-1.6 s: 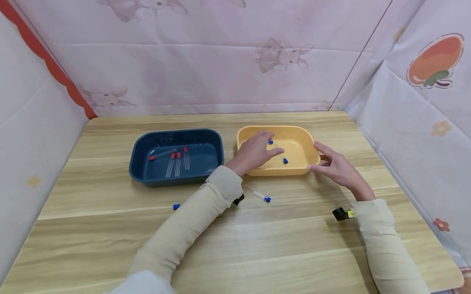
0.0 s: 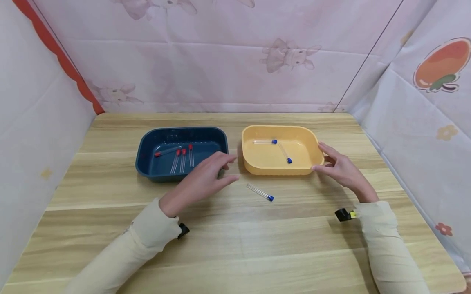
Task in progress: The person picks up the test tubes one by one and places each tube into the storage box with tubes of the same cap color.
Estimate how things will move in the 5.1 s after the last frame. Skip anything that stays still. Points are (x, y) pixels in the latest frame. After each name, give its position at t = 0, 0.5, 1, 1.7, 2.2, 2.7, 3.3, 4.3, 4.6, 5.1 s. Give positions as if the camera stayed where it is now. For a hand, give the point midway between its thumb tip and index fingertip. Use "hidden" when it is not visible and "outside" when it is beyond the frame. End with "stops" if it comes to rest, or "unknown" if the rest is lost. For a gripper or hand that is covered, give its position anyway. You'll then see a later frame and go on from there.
clear test tube with blue cap: (196, 199) (196, 199) (196, 199) (196, 199) (194, 197) (198, 199) (208, 206) (218, 208) stops
left hand: (236, 167) (221, 180) (213, 187) (196, 191) (194, 194) (197, 200) (209, 207) (219, 204) (220, 207) (219, 210)

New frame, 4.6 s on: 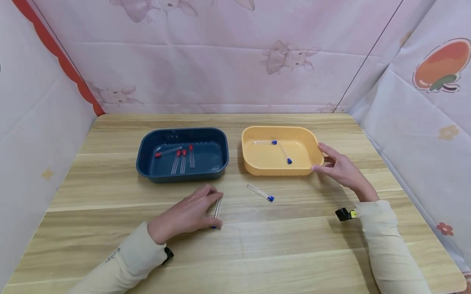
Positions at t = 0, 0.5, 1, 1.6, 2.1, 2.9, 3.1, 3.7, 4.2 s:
clear test tube with blue cap: (217, 212) (217, 211) (218, 211) (229, 206) (245, 197) (265, 169) (269, 164) (275, 154) (275, 149)
left hand: (220, 208) (218, 211) (218, 212) (231, 205) (246, 196) (265, 170) (269, 165) (275, 154) (275, 150)

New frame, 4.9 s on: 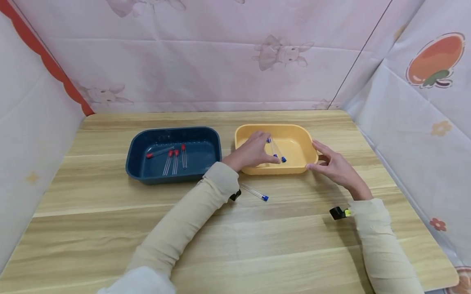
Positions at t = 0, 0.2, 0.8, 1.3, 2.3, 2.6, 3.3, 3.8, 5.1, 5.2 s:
left hand: (272, 148) (272, 148) (273, 151) (272, 153) (271, 141) (268, 144) (260, 163) (253, 171) (248, 188) (248, 188)

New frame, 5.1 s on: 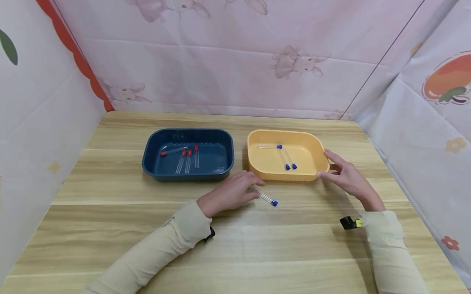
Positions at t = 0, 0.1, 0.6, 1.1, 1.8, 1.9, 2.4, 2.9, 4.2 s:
clear test tube with blue cap: (264, 197) (264, 197) (265, 197) (265, 197) (264, 203) (264, 204) (265, 209) stops
left hand: (259, 191) (259, 190) (259, 193) (259, 195) (257, 203) (257, 204) (260, 210) (262, 213) (269, 211)

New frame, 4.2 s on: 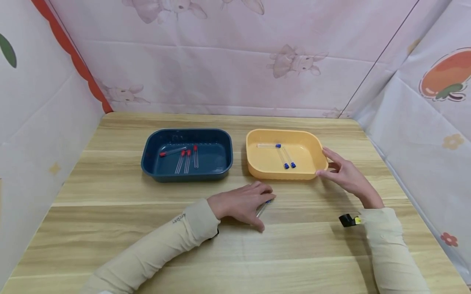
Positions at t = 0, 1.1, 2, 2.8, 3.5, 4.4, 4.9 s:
clear test tube with blue cap: (263, 210) (264, 211) (270, 208) (279, 167) (280, 151) (277, 154) (276, 156)
left hand: (268, 211) (265, 213) (270, 209) (279, 170) (279, 153) (277, 158) (276, 159)

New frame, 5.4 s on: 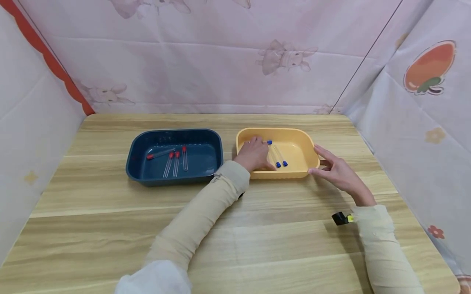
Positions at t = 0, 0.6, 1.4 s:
left hand: (267, 160) (268, 159) (268, 146)

